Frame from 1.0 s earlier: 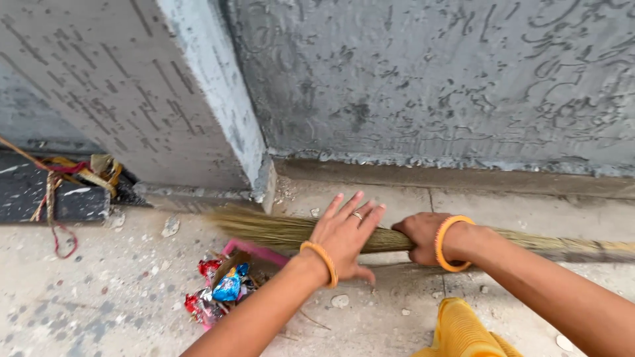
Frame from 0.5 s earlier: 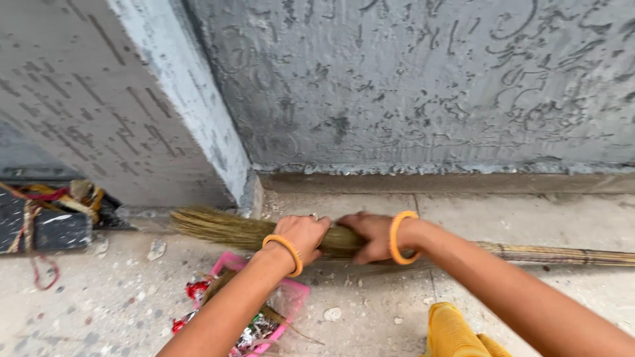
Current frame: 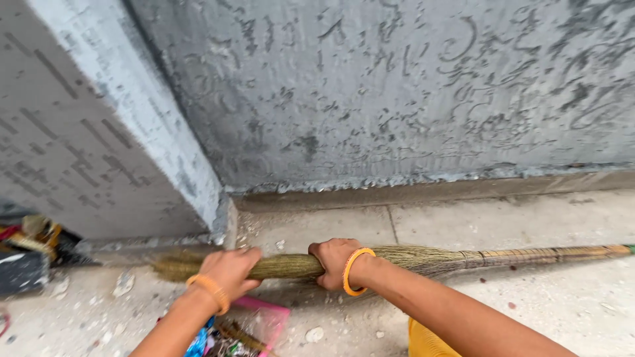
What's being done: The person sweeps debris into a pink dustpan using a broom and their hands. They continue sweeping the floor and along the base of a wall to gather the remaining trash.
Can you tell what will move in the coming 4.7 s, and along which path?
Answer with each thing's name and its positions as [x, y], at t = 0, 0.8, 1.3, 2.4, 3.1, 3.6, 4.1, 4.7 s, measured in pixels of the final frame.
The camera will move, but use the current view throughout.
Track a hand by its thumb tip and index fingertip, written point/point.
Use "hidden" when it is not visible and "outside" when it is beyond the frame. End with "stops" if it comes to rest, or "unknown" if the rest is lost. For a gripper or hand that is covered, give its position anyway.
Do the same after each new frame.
grass broom with green handle: [407, 261] [440, 263] [447, 255] [432, 264] [425, 269] [430, 262] [418, 270] [395, 276]
left hand: [260, 284]/[255, 261] [259, 282]/[251, 271] [212, 262]/[216, 248] [278, 258]/[278, 257] [251, 241]/[244, 261] [194, 254]/[182, 270] [180, 317]/[182, 270] [184, 277]/[181, 284]
right hand: [322, 281]/[319, 260] [312, 284]/[311, 267] [340, 273]/[337, 257] [340, 280]/[331, 266] [269, 280]/[266, 262] [293, 262]/[289, 243] [280, 270]/[278, 250] [248, 280]/[243, 261]

